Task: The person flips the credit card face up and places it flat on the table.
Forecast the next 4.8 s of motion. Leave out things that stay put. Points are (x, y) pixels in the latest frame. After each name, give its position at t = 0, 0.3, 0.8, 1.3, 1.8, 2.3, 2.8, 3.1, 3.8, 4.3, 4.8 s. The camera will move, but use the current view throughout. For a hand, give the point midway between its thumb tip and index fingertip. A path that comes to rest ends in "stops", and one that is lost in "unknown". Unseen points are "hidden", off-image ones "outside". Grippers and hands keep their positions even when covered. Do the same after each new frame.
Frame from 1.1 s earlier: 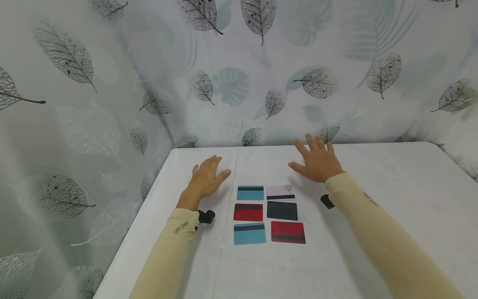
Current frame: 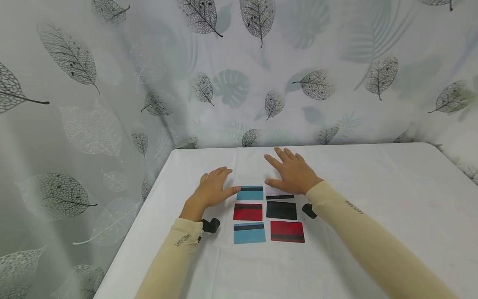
left hand: (237, 179) (238, 182) (242, 190) stops
right hand: (268, 168) (266, 173) (262, 186) (260, 190) (262, 193) (263, 195) (262, 194) (262, 194) (259, 190) stops

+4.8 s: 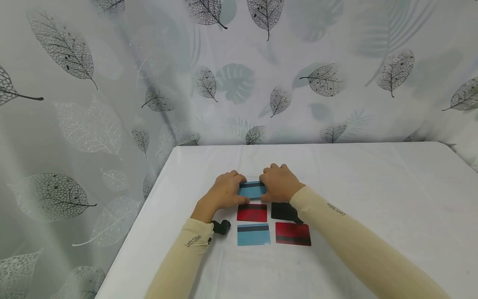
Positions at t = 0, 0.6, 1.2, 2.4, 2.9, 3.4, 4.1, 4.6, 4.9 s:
left hand: (249, 191) (250, 189) (251, 187) (254, 183) (255, 181) (256, 181) stops
right hand: (265, 190) (265, 191) (265, 192) (261, 189) (262, 188) (262, 189) (261, 186) (257, 178) (258, 180)

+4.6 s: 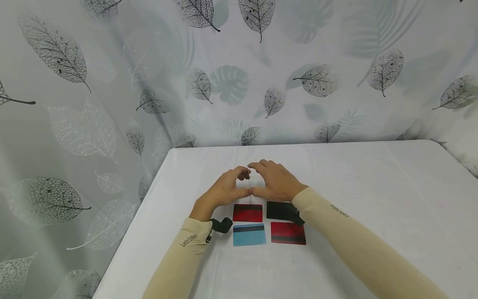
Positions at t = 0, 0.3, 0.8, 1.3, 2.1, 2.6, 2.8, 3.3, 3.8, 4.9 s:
left hand: (253, 182) (254, 183) (254, 183) (253, 185) (250, 187) (250, 188) (249, 189) (247, 189) stops
right hand: (251, 178) (253, 180) (253, 180) (255, 181) (260, 184) (261, 186) (262, 187) (263, 187) (264, 189) (265, 191)

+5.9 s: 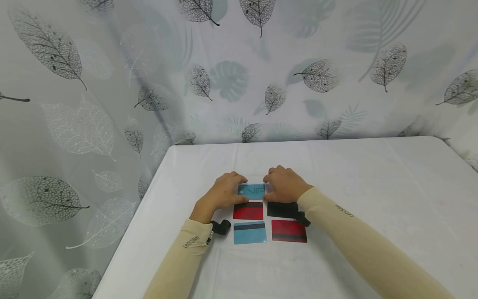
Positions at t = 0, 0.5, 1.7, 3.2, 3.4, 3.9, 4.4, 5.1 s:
left hand: (250, 191) (262, 190) (273, 190) (271, 191) (273, 190) (274, 189) (273, 188) (272, 185)
right hand: (266, 190) (272, 192) (285, 192) stops

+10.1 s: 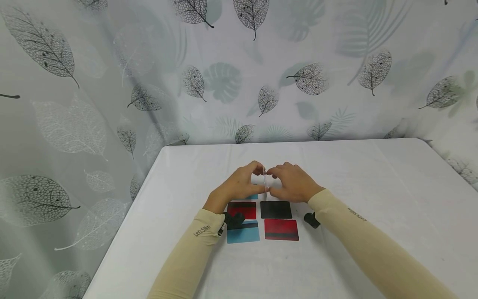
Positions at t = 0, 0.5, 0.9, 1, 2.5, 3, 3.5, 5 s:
pale lilac card: (265, 179) (265, 180) (265, 180) (265, 180) (266, 182) (267, 184) (269, 186) (270, 189)
left hand: (268, 180) (268, 182) (269, 182) (269, 182) (266, 186) stops
right hand: (272, 181) (267, 177) (267, 179) (268, 180) (273, 178) (274, 181) (275, 184) (279, 189)

